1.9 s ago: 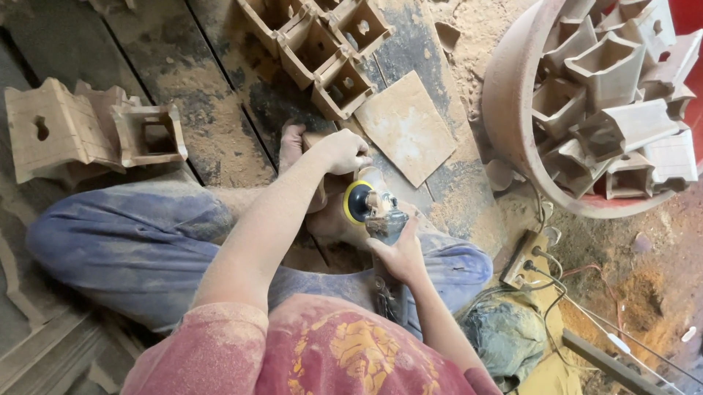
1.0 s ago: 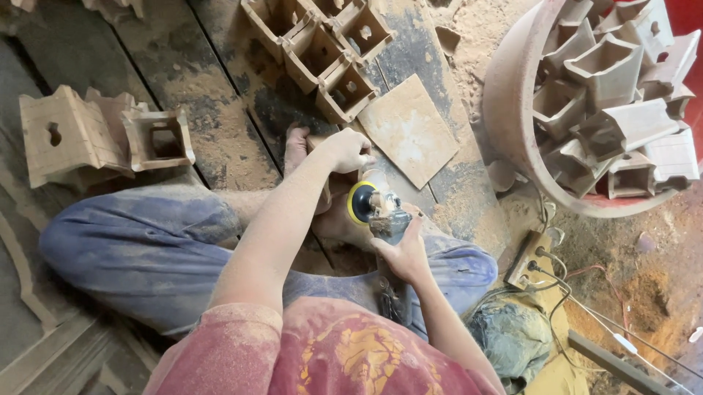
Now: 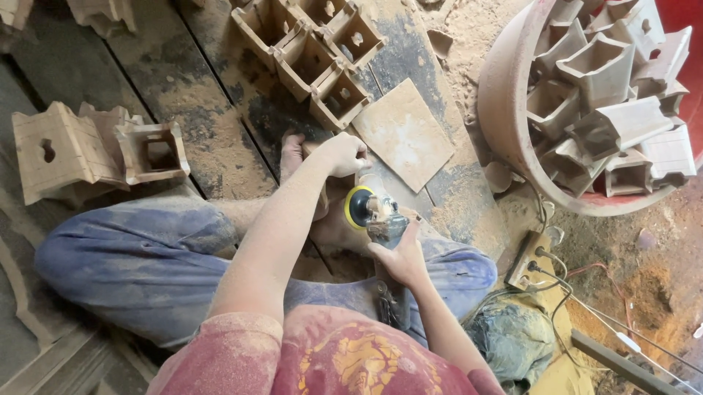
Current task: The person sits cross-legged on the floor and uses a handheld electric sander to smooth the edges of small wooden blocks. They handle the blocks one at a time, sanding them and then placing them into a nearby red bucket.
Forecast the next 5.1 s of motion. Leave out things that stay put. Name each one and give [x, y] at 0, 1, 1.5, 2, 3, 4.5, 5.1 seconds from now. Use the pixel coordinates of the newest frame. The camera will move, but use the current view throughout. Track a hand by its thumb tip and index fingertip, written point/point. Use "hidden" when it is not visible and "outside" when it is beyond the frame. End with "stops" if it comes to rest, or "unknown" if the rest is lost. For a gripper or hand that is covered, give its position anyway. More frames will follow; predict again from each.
electric sander with yellow disc: [383, 224] [395, 228] [388, 224] [384, 224] [408, 233] [384, 239] [379, 235]
right hand: [369, 245]/[405, 224] [377, 249]/[414, 233] [372, 245]/[408, 225] [369, 244]/[404, 224] [393, 249]/[423, 232] [370, 264]/[401, 239] [364, 261]/[397, 234]

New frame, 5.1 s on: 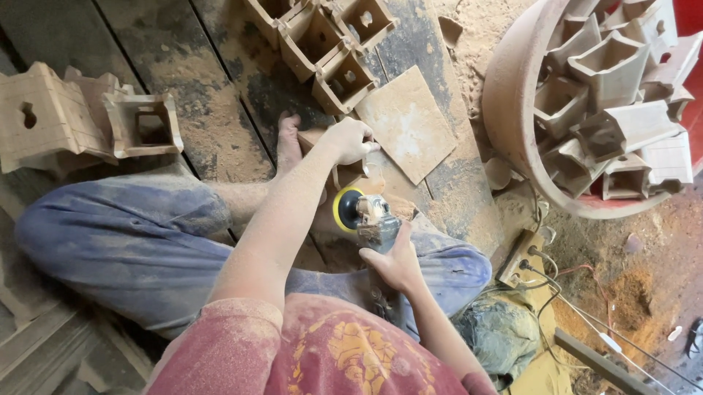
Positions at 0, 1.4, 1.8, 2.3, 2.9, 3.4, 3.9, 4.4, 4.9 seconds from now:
electric sander with yellow disc: [377, 226] [379, 226] [376, 226] [375, 223] [378, 224] [391, 238] [413, 246] [415, 250] [431, 267]
hollow wooden block: [335, 162] [337, 163] [336, 162] [337, 162] [337, 167] [338, 166] [334, 167] [343, 169] [351, 180]
left hand: [377, 147]/[371, 150] [379, 147]/[371, 149] [378, 147]/[371, 148] [378, 150]/[371, 152] [377, 150]/[373, 152] [373, 143]/[370, 145] [326, 178]/[330, 153] [363, 167]/[310, 129] [359, 174]/[319, 138]
right hand: [360, 251]/[395, 226] [363, 250]/[395, 225] [359, 251]/[393, 228] [360, 248]/[393, 224] [362, 249]/[396, 228] [374, 263]/[410, 234] [396, 264]/[428, 248] [399, 271]/[431, 254] [413, 286]/[444, 268]

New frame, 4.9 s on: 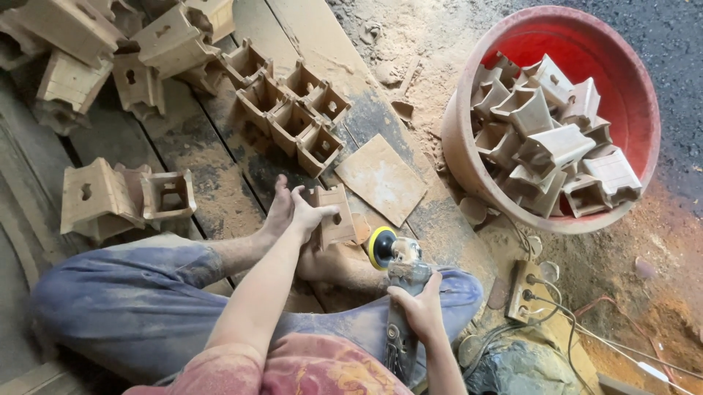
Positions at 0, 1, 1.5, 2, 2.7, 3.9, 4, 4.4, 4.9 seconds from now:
electric sander with yellow disc: [406, 270] [387, 260] [383, 248] [360, 247] [363, 246] [403, 238] [405, 243] stops
hollow wooden block: [333, 215] [310, 214] [315, 215] [315, 213] [315, 216] [313, 194] [316, 205] [319, 233] [320, 204]
left hand: [337, 207]/[303, 187] [306, 218]/[308, 199] [319, 241]/[310, 199] [321, 232]/[305, 197] [320, 240]/[307, 198] [331, 223]/[318, 192] [332, 234]/[331, 203] [345, 253]/[334, 213] [334, 223]/[324, 189]
right hand: [391, 286]/[421, 273] [373, 279]/[403, 260] [372, 270]/[400, 252] [348, 268]/[375, 242] [351, 266]/[380, 243] [387, 254]/[417, 245] [389, 256]/[418, 248] stops

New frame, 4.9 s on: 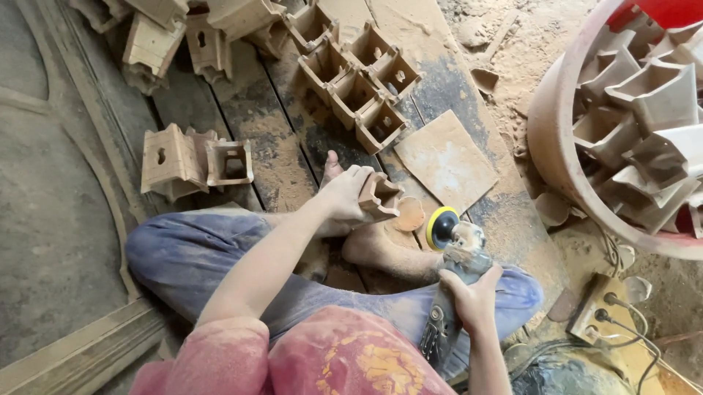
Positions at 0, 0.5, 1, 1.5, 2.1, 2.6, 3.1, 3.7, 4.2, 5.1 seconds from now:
electric sander with yellow disc: [465, 257] [439, 247] [426, 241] [457, 249] [450, 245] [444, 236] [447, 228] [448, 242] [454, 257] [436, 244]
hollow wooden block: [373, 199] [374, 203] [373, 202] [321, 159] [270, 124] [268, 129] [253, 131] stops
hollow wooden block: [310, 29] [310, 29] [310, 29] [310, 29] [310, 29] [310, 29] [313, 19] [330, 90] [352, 204] [374, 200]
left hand: [387, 218]/[381, 179] [371, 225]/[369, 179] [370, 225]/[364, 180] [331, 165]/[296, 122] [259, 91]/[258, 104] [277, 109]/[266, 102] [301, 32]/[289, 20] [306, 79]/[321, 63] [359, 204]/[364, 199] [395, 182]/[402, 177]
right hand: [445, 270]/[480, 263] [420, 264]/[458, 251] [410, 262]/[447, 243] [437, 263]/[471, 258] [432, 261]/[465, 248] [424, 253]/[459, 239] [428, 247]/[460, 232] [430, 263]/[460, 244] [434, 279]/[472, 256] [418, 261]/[454, 245]

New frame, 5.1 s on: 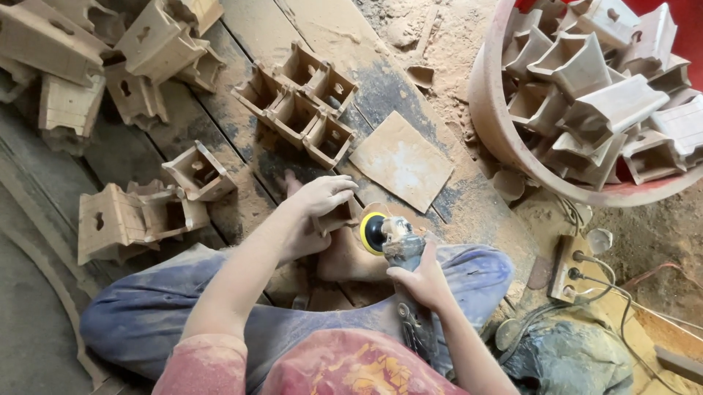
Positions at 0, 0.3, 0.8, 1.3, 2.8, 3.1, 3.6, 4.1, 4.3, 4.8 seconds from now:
electric sander with yellow disc: [402, 246] [401, 243] [386, 242] [396, 241] [395, 238] [387, 240] [386, 240] [386, 241] [394, 241] [395, 241]
left hand: [351, 193]/[357, 185] [360, 186]/[364, 187] [361, 186]/[365, 188] [360, 188]/[365, 189] [366, 188]/[369, 192] [366, 189]/[369, 193] stops
right hand: [388, 268]/[420, 242] [388, 268]/[419, 240] [376, 268]/[404, 241] [382, 265]/[414, 241] [380, 263]/[413, 239] [375, 266]/[407, 243] [375, 266]/[404, 243] [375, 266]/[406, 242] [381, 264]/[413, 241] [381, 265]/[413, 240]

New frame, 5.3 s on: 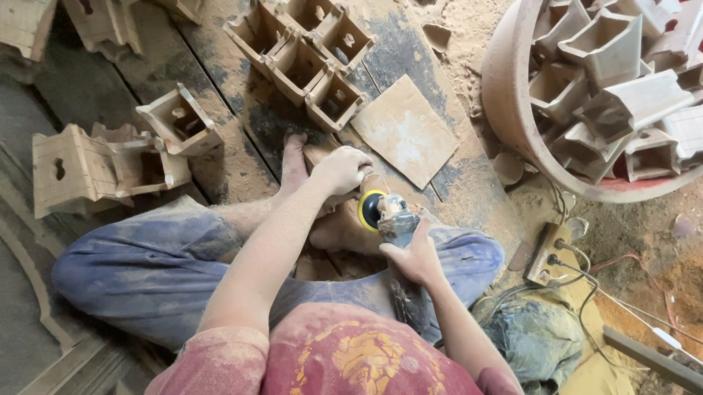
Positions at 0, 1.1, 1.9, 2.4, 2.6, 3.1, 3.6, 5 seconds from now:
electric sander with yellow disc: [397, 223] [394, 219] [377, 231] [381, 231] [375, 233] [375, 231] [376, 230] [396, 234]
left hand: [371, 168]/[374, 167] [372, 167]/[374, 167] [375, 155]/[378, 156] [375, 155]/[378, 157] [375, 157]/[378, 157] [375, 159]/[377, 159] [375, 161]/[376, 159] [305, 181]/[298, 185]
right hand: [381, 245]/[415, 222] [380, 242]/[414, 219] [367, 258]/[395, 228] [371, 260]/[400, 233] [365, 261]/[393, 230] [364, 259]/[391, 231] [364, 258]/[392, 230] [380, 258]/[416, 233]

